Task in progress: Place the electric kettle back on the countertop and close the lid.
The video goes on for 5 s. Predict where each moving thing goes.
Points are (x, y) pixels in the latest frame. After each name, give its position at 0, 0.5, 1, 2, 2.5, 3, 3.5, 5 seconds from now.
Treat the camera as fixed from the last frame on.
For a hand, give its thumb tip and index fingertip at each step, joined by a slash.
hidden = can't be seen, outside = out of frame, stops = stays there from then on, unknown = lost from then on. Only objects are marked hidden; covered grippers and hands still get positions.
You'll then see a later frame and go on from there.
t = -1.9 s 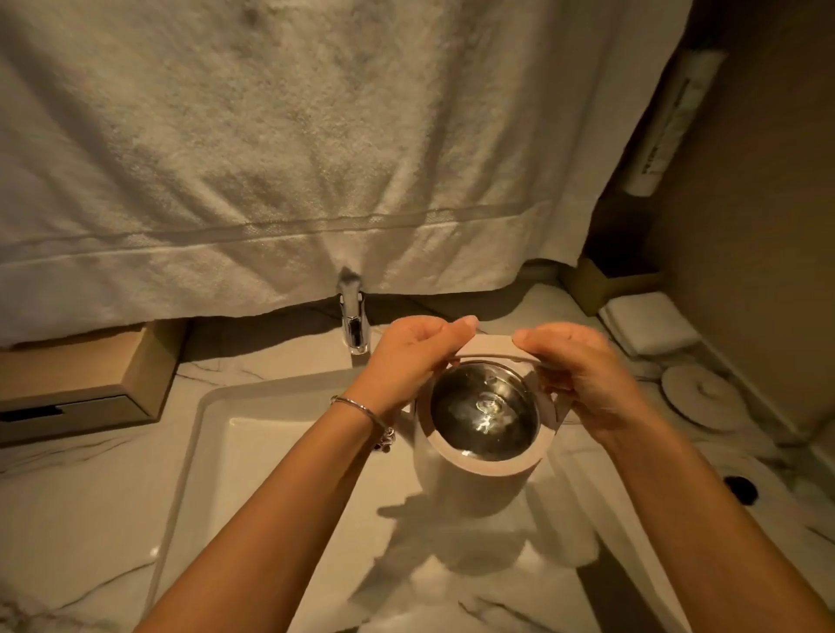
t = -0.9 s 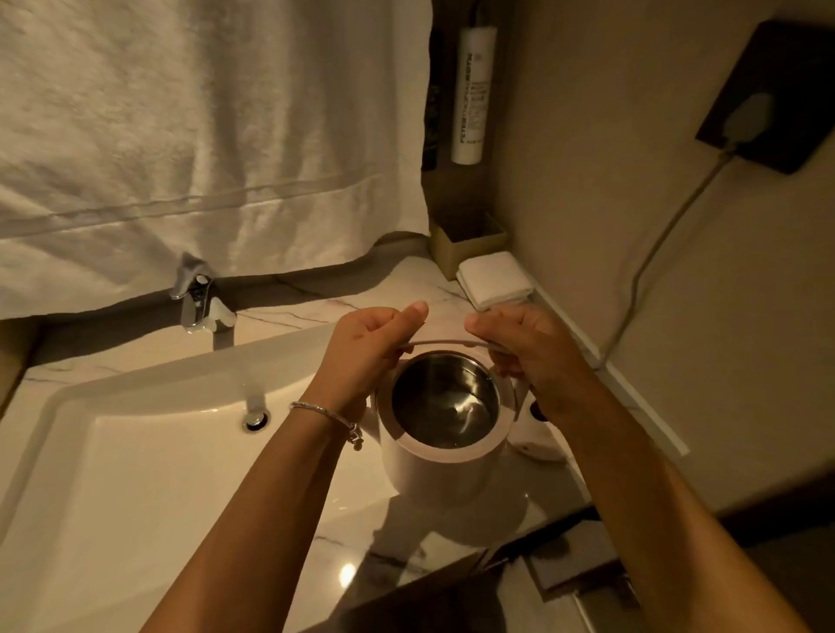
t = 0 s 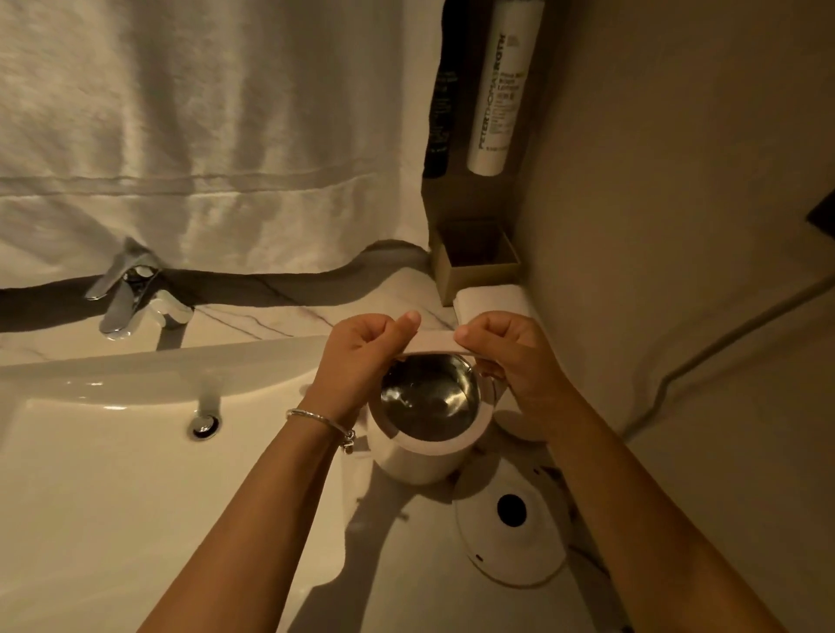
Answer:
pale pink electric kettle: (428, 411) (432, 383) (430, 380) (431, 395) stops
round kettle lid with knob: (519, 419) (519, 419) (519, 419) (525, 399) (521, 398) (477, 323) (423, 362) (438, 378)
left hand: (412, 307)/(398, 354) (419, 290)/(408, 330) (405, 298)/(411, 288) (412, 313)/(411, 332) (415, 327)/(408, 346) (411, 325)/(406, 339) (414, 306)/(419, 309) (389, 349)/(396, 349)
right hand: (452, 327)/(457, 346) (456, 316)/(458, 324) (453, 290)/(451, 288) (521, 367)/(528, 359) (517, 388)/(525, 391) (474, 318)/(484, 313) (415, 352)/(428, 347) (476, 330)/(458, 350)

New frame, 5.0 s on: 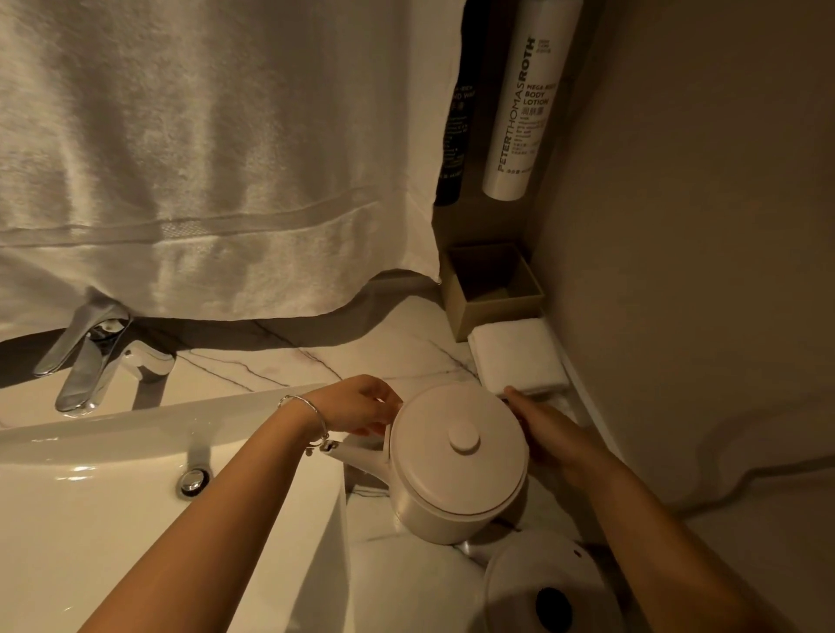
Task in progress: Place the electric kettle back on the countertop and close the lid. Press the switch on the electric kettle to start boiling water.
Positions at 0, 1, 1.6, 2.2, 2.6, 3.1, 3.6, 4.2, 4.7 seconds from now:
pale pink electric kettle: (455, 463) (459, 481) (556, 589) outside outside outside outside outside (577, 600)
round kettle lid with knob: (459, 446) (463, 459) (556, 542) outside (622, 628) outside (612, 630) (610, 613) (610, 613)
left hand: (401, 412)/(409, 410) (433, 393)/(417, 431) (532, 432)/(508, 475) (665, 611)/(617, 622) (631, 543)/(619, 599) (624, 563)/(587, 616) (626, 581)/(607, 590) (600, 464)/(600, 464) (533, 469)/(550, 469)
right hand: (502, 387)/(482, 410) (520, 403)/(514, 432) (684, 491)/(652, 520) outside (758, 605)/outside (713, 631)/outside outside (766, 558)/(752, 565) (677, 541)/(677, 536)

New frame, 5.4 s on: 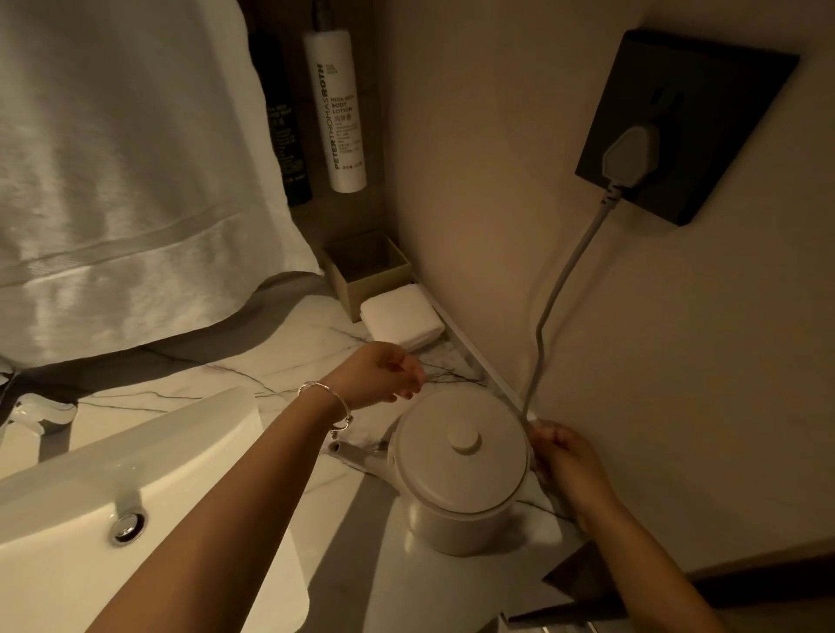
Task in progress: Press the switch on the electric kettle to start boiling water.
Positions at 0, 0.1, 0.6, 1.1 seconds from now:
right hand: (528, 436)/(519, 445) (528, 460)/(524, 469) (526, 483)/(520, 487) (532, 479)/(529, 488)

